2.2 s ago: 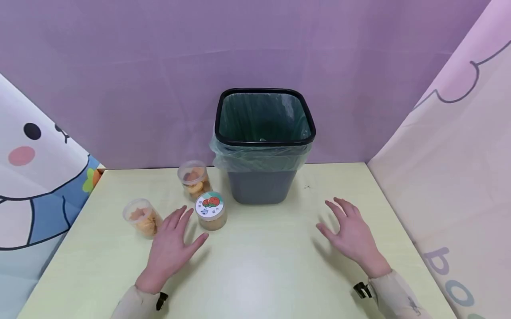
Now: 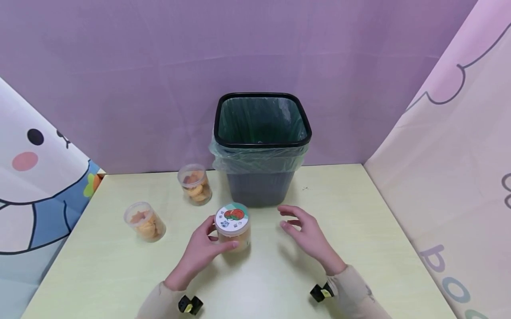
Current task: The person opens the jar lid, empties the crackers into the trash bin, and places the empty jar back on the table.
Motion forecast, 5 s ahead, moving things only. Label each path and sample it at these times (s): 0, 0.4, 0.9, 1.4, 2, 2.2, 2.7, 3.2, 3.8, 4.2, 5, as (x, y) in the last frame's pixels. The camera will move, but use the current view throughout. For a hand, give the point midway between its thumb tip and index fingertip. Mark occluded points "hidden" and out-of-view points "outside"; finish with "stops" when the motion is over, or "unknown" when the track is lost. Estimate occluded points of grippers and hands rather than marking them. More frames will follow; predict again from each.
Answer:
clear plastic cracker jar: (234, 233) (247, 241) (255, 243) (255, 238) (252, 233) (252, 232) (254, 233) (261, 250) (251, 236) (248, 228) (252, 244)
white lid with strawberry label: (232, 218) (247, 225) (256, 226) (262, 223) (264, 217) (267, 217) (269, 219) (271, 230) (261, 218) (261, 213) (266, 225)
left hand: (230, 229) (243, 235) (252, 236) (252, 240) (248, 239) (248, 237) (251, 240) (257, 258) (249, 241) (243, 235) (248, 249)
right hand: (277, 216) (264, 217) (253, 225) (258, 222) (265, 218) (263, 216) (263, 218) (265, 230) (264, 221) (261, 215) (259, 225)

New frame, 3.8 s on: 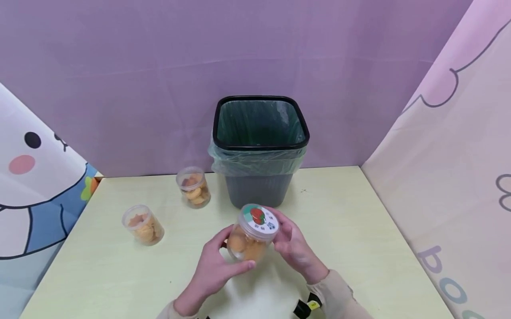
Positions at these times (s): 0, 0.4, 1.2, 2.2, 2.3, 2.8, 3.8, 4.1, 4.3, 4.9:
clear plastic cracker jar: (250, 238) (247, 231) (251, 246) (243, 229) (245, 228) (248, 232) (251, 261) (253, 264) (252, 262) (245, 255)
white lid with strawberry label: (259, 220) (260, 215) (265, 227) (257, 213) (260, 214) (262, 218) (265, 241) (267, 241) (270, 238) (288, 225)
left hand: (248, 243) (242, 237) (247, 251) (241, 235) (241, 235) (245, 239) (247, 264) (247, 267) (247, 265) (240, 261)
right hand: (263, 223) (260, 217) (258, 227) (261, 221) (260, 219) (258, 218) (262, 238) (264, 239) (267, 235) (285, 224)

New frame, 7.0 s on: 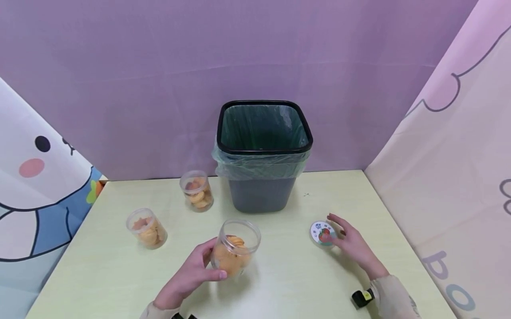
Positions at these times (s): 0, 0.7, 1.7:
right hand: (325, 226) (318, 183) (297, 124)

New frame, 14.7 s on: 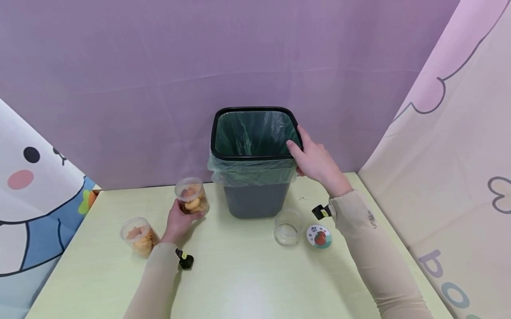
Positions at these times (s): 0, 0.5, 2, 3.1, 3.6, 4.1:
cracker jar with clear lid: (192, 198) (190, 198) (205, 218) (247, 247) (250, 247) (253, 252)
left hand: (192, 204) (191, 205) (206, 228) (239, 255) (243, 257) (247, 262)
right hand: (290, 132) (292, 132) (292, 194) (255, 232) (257, 233) (259, 235)

